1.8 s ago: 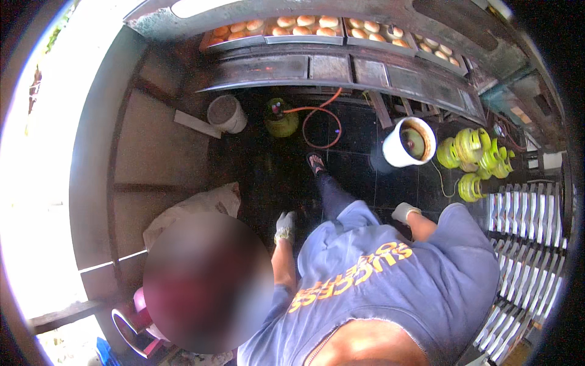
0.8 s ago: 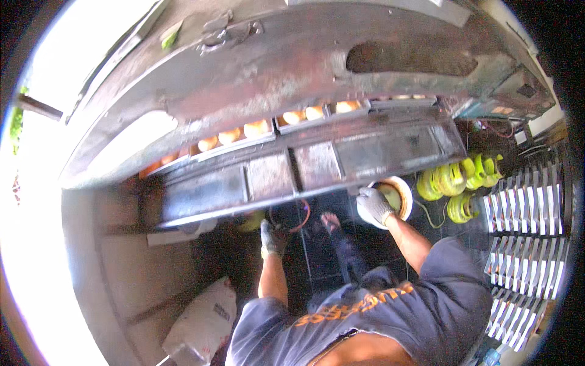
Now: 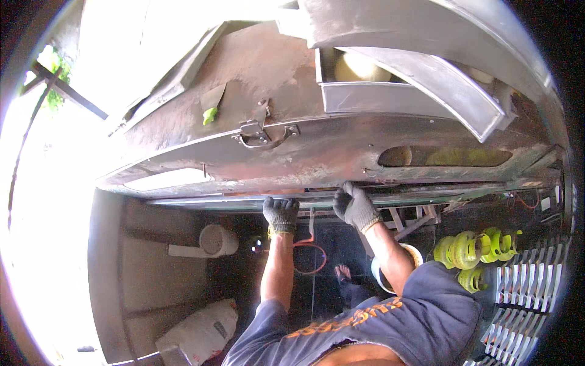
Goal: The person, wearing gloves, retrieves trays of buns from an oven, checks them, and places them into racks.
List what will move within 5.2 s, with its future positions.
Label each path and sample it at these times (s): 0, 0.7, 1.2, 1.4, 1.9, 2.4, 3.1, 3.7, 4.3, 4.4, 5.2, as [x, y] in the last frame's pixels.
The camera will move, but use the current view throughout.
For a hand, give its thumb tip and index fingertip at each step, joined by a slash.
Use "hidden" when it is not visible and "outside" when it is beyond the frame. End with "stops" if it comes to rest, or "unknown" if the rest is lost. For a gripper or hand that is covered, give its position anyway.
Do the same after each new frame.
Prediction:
long metal lower oven door: [311, 199] [314, 161] stops
left hand: [267, 195]/[280, 192] [298, 316]/[298, 311] outside outside outside outside outside unknown
right hand: [348, 183]/[346, 190] [379, 293]/[379, 293] [272, 347]/[276, 339] [302, 339]/[304, 332] outside outside outside outside outside unknown

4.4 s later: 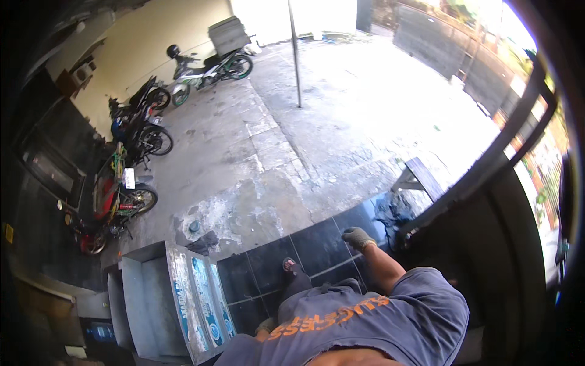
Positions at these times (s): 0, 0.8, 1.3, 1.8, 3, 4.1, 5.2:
left hand: [277, 321]/[277, 320] [257, 244]/[259, 247] [360, 307]/[361, 309] [362, 359]/[363, 359] outside unknown
right hand: [346, 237]/[344, 237] [310, 194]/[314, 194] [237, 254]/[239, 249] [274, 348]/[274, 344] outside unknown

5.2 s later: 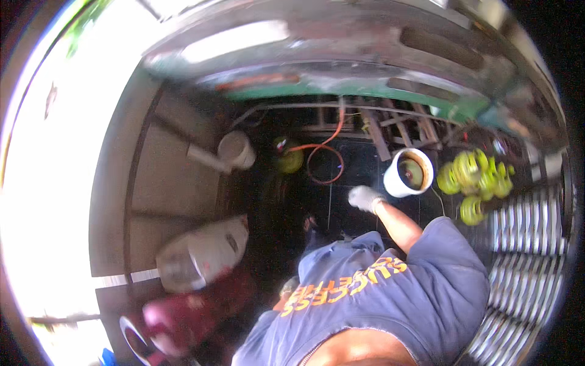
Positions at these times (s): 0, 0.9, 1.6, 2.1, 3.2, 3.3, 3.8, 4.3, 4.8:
long metal lower oven door: [343, 87] [343, 87] [343, 87] [343, 87] [343, 87] [343, 87] [343, 87] [334, 90] [329, 115]
left hand: [297, 280]/[297, 279] [374, 231]/[369, 230] [385, 297]/[385, 293] [425, 337]/[421, 331] [295, 319]/[294, 316] [294, 314]/[293, 312] [270, 234]/[271, 236] [288, 106]/[288, 101] [295, 128]/[300, 128]
right hand: [356, 205]/[357, 204] [268, 302]/[267, 304] [302, 334]/[299, 332] outside [374, 281]/[376, 281] [371, 274]/[374, 275] [372, 84]/[372, 88] [382, 69]/[388, 75] [318, 90]/[318, 86]

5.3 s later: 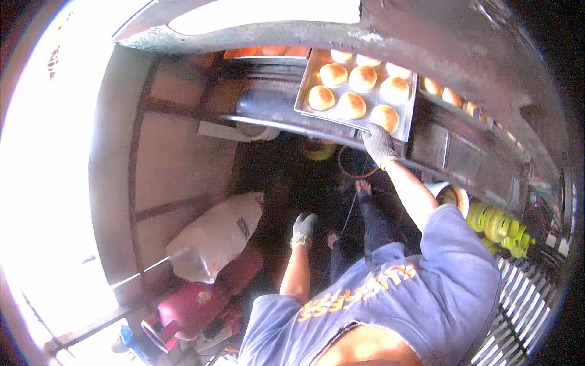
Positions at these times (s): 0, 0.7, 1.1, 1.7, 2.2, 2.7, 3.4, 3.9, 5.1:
metal tray of buns: [358, 89] [375, 98] [375, 98] [375, 98] [375, 98] [358, 103] [211, 215] [216, 211] [490, 218]
metal tray of buns: hidden [523, 151] [510, 147] [516, 182] [509, 180] [490, 207] [372, 142] [364, 73] [360, 63]
left hand: [314, 214]/[305, 214] [328, 264]/[328, 257] [374, 237]/[374, 230] [320, 282]/[317, 278] [309, 224]/[307, 217] [331, 144]/[330, 143] [227, 250]/[233, 243] [240, 256]/[243, 247] [443, 215]/[441, 209]
right hand: [365, 131]/[368, 127] [474, 181]/[477, 175] [498, 136]/[499, 135] [490, 212]/[492, 210] [497, 156]/[487, 149] [466, 236]/[466, 234] [368, 178]/[362, 174] [353, 92]/[349, 92] [500, 239]/[499, 237]

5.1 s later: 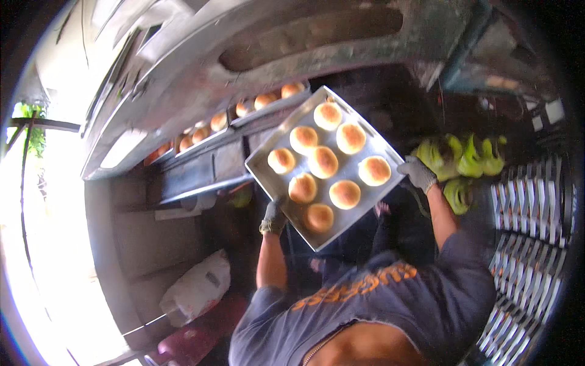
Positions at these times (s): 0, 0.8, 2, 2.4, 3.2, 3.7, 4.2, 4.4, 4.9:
metal tray of buns: [324, 167] [351, 74] stops
metal tray of buns: [159, 154] [159, 154] [159, 154] [159, 154] [159, 154] [156, 153] [143, 182] [150, 198] [144, 180]
left hand: [283, 194]/[291, 190] [346, 156]/[332, 142] [274, 266]/[274, 265] [244, 243]/[247, 241] [223, 305]/[224, 304] [174, 253]/[178, 252] [161, 199]/[165, 198] [163, 218]/[164, 218] [149, 210]/[153, 207]
right hand: [404, 174]/[403, 171] [364, 103]/[362, 101] [305, 135]/[308, 125] [277, 110]/[282, 101] [248, 235]/[254, 233] [170, 150]/[172, 140] [158, 208]/[160, 205] [157, 208]/[160, 200] [167, 190]/[171, 186]

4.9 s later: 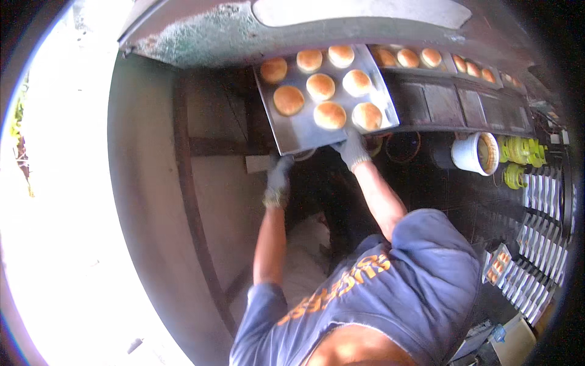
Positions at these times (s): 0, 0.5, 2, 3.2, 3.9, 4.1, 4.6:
metal tray of buns: [322, 93] [321, 59] [367, 58] stops
left hand: [286, 157]/[290, 152] [296, 227]/[293, 225] [382, 241]/[377, 236] [425, 261]/[425, 256] [420, 308]/[416, 305] [429, 306]/[427, 305] [411, 284]/[408, 281]
right hand: [346, 124]/[340, 118] [317, 76]/[320, 74] [474, 215]/[473, 207] [476, 128]/[474, 123] [488, 255]/[489, 250] [488, 249]/[490, 244] [485, 228]/[483, 225]

